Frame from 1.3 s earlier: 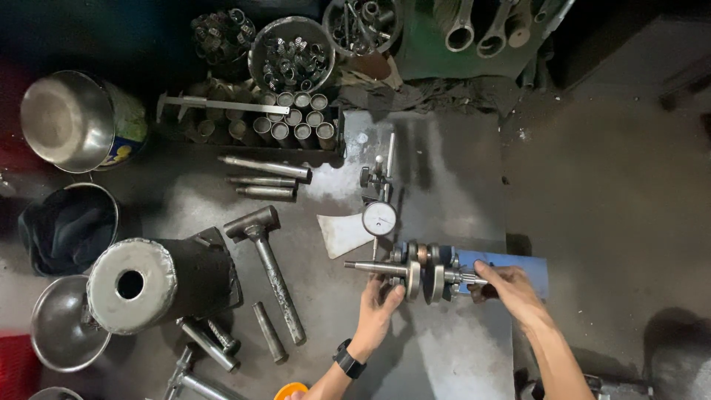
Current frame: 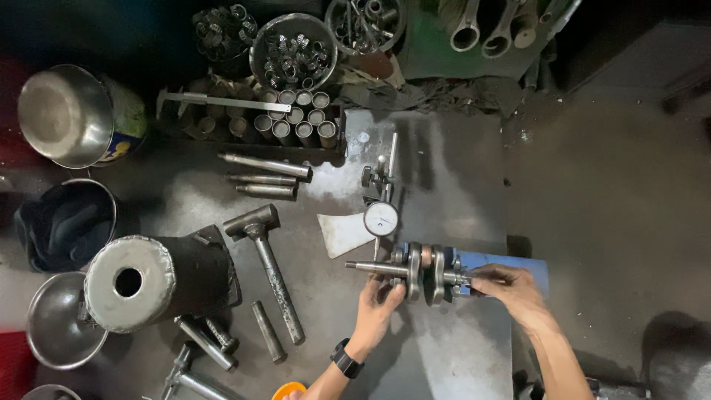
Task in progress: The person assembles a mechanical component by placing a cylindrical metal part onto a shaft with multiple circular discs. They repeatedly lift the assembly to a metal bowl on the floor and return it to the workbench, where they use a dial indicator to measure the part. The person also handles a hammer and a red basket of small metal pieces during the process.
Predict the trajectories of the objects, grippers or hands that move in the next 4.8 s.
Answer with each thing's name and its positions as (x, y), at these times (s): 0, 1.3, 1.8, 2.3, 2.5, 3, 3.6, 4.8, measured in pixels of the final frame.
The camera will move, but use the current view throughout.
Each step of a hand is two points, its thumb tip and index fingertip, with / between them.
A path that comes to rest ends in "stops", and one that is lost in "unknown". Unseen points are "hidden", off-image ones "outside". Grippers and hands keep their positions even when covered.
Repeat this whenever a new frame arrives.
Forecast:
steel crankshaft assembly with copper-colored connecting rod: (424, 274) (584, 348) outside outside outside (442, 322) (413, 280) (416, 277)
left hand: (399, 287)/(395, 271) (623, 332)/(601, 321) outside outside outside (390, 323)/(394, 295) (372, 281)/(374, 282) (391, 293)/(385, 273)
right hand: (475, 284)/(474, 278) (599, 396)/(576, 332) outside outside outside (498, 354)/(502, 311) (460, 291)/(461, 275) (461, 290)/(462, 277)

